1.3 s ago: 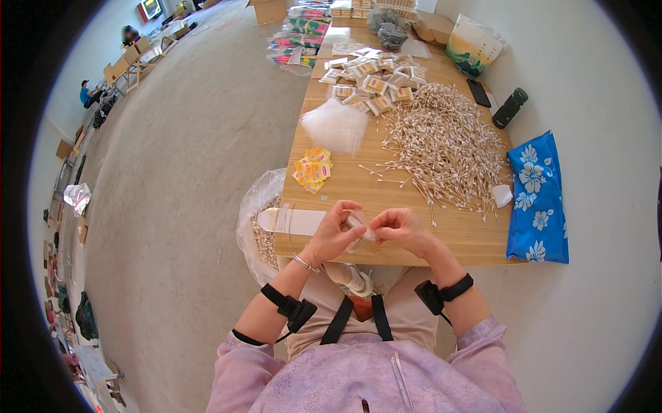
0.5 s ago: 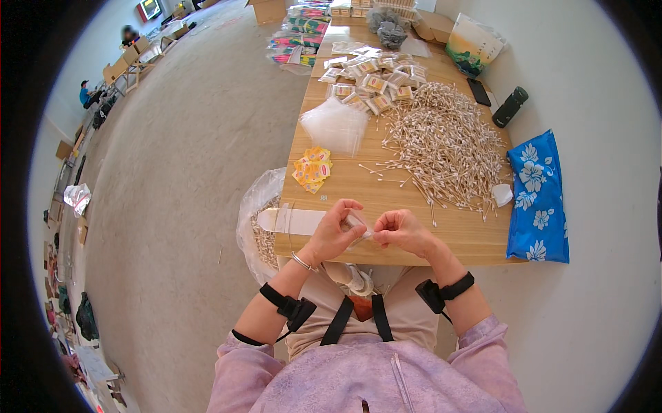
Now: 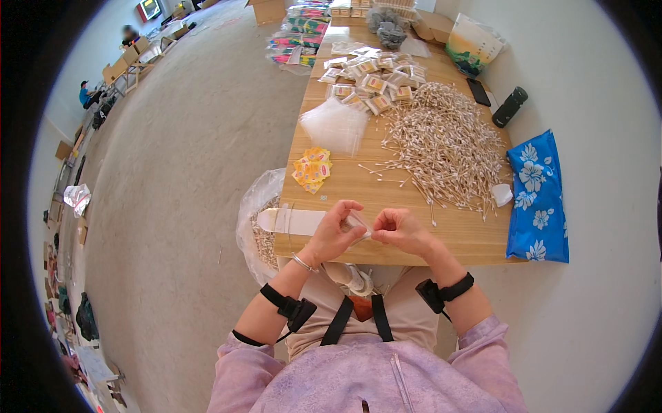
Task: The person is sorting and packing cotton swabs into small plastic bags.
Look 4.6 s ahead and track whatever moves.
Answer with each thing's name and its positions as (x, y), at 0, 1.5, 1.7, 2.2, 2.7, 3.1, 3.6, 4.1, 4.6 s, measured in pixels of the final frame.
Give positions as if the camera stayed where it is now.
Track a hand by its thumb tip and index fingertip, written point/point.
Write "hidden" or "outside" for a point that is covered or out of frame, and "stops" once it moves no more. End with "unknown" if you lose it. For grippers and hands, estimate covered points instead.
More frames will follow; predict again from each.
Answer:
filled clear packet of cotton swabs: (358, 226) (361, 228) (378, 152) hidden hidden hidden hidden hidden hidden
small clear plastic bag: hidden hidden hidden (346, 134) (358, 142) (287, 199) (241, 212) (242, 214) (237, 214)
left hand: (363, 230)/(360, 210) (344, 215)/(349, 218) (336, 215)/(340, 219) (337, 224)/(340, 225) (340, 220)/(341, 216) (304, 211)/(294, 206) (256, 224)/(253, 221) (258, 226)/(248, 225) (258, 226)/(256, 228)
right hand: (373, 235)/(375, 231) (370, 219)/(372, 221) (393, 144)/(395, 144) (350, 152)/(363, 143) (375, 145)/(375, 148) (301, 197)/(307, 201) (264, 219)/(275, 223) (268, 220)/(275, 222) (262, 211)/(263, 212)

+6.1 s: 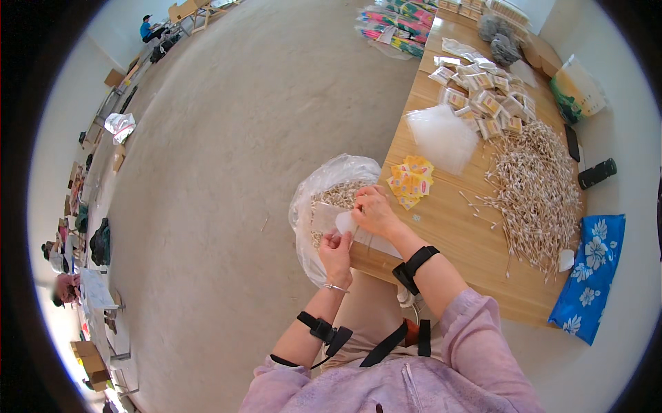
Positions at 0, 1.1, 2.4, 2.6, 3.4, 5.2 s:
small bunch of cotton swabs: hidden hidden (532, 194) (503, 194) (482, 226) (448, 232)
left hand: (346, 233)/(338, 229) (332, 232)/(305, 221) (470, 259)/(476, 237) (471, 254)/(476, 237) (447, 223)/(449, 207) (450, 237)/(453, 212)
right hand: (355, 211)/(357, 211) (438, 224)/(451, 212) (529, 196)/(533, 191) (500, 198)/(505, 181) (474, 238)/(479, 221) (454, 231)/(451, 227)

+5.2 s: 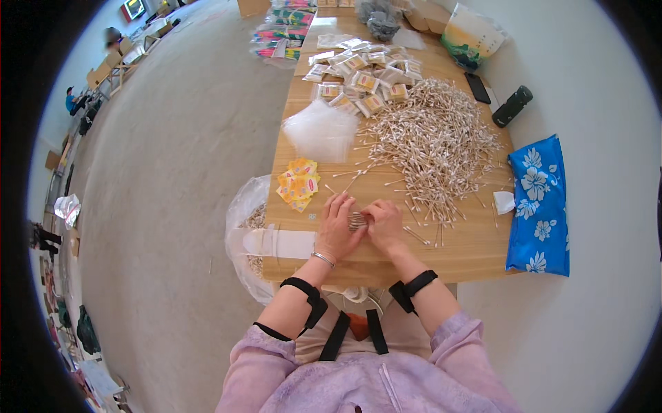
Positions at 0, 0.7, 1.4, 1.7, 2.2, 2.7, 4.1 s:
small bunch of cotton swabs: (357, 220) (357, 224) (370, 227) (360, 229) (344, 232) (346, 239) (349, 235)
left hand: (360, 224)/(352, 199) (344, 197)/(344, 193) (365, 236)/(363, 219) (359, 238)/(349, 211) (331, 223)/(327, 206) (327, 220)/(329, 205) (321, 218)/(330, 205)
right hand: (365, 217)/(361, 213) (372, 221)/(366, 218) (391, 218)/(391, 201) (382, 218)/(386, 201) (344, 242)/(354, 211) (339, 263)/(352, 223) (362, 224)/(366, 204)

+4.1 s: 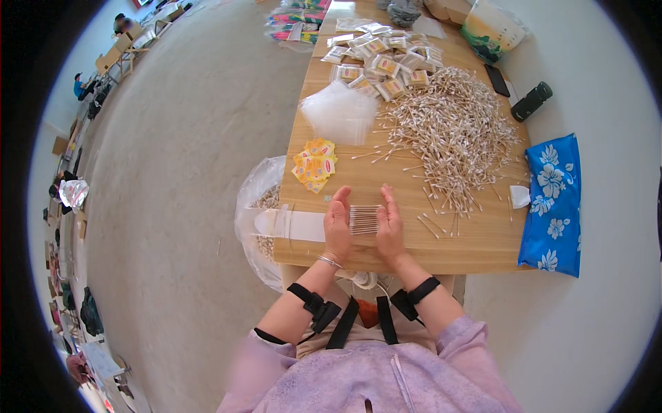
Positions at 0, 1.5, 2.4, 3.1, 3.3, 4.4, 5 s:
left hand: (337, 200)/(346, 188) (334, 205)/(344, 192) (333, 207)/(343, 194) (334, 206)/(344, 194) (333, 207)/(344, 195) (361, 272)/(355, 239) (366, 269)/(355, 234)
right hand: (378, 209)/(383, 188) (383, 215)/(385, 194) (378, 210)/(374, 204) (377, 217)/(377, 201) (374, 220)/(377, 200) (349, 255)/(367, 213) (349, 255)/(367, 213)

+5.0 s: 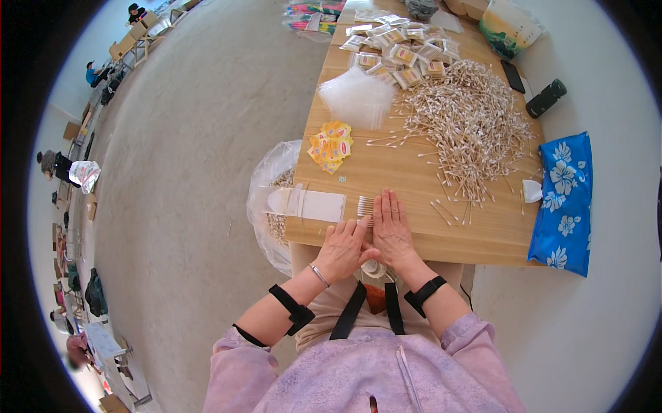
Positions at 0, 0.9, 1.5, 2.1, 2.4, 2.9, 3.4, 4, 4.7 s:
small bunch of cotton swabs: (369, 212) (370, 214) (371, 216) (371, 216) (367, 212) (349, 209) (326, 205) (329, 206) (321, 206)
left hand: (377, 252)/(367, 216) (381, 242)/(366, 209) (370, 230)/(365, 201) (365, 226)/(364, 199) (357, 201)/(352, 183) (334, 190)/(342, 179) (306, 188)/(316, 177) (314, 189)/(321, 177) (303, 196)/(313, 187)
right hand: (361, 239)/(380, 197) (369, 235)/(381, 197) (367, 233)/(381, 197) (362, 240)/(380, 201) (354, 243)/(377, 202) (339, 234)/(360, 198) (317, 226)/(338, 191) (321, 229)/(340, 193) (314, 230)/(329, 197)

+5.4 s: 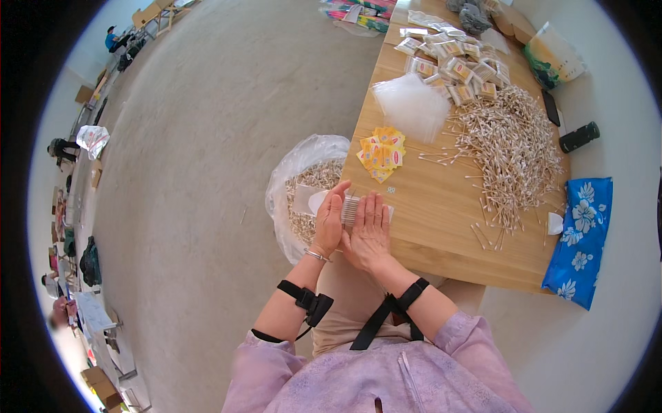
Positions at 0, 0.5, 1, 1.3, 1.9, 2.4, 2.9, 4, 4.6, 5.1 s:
small bunch of cotton swabs: (353, 212) (351, 211) (354, 211) (353, 212) (355, 211) (353, 209) (351, 209) (336, 207) (321, 203) (326, 204)
left hand: (336, 194)/(346, 183) (333, 193)/(346, 182) (332, 193)/(345, 182) (332, 193)/(346, 183) (335, 194)/(347, 183) (337, 197)/(349, 186) (327, 212)/(333, 180) (324, 218)/(331, 191) (314, 196)/(311, 185) (318, 188)/(321, 195)
right hand: (343, 232)/(366, 196) (347, 237)/(359, 201) (365, 225)/(369, 194) (352, 233)/(366, 198) (345, 237)/(367, 200) stops

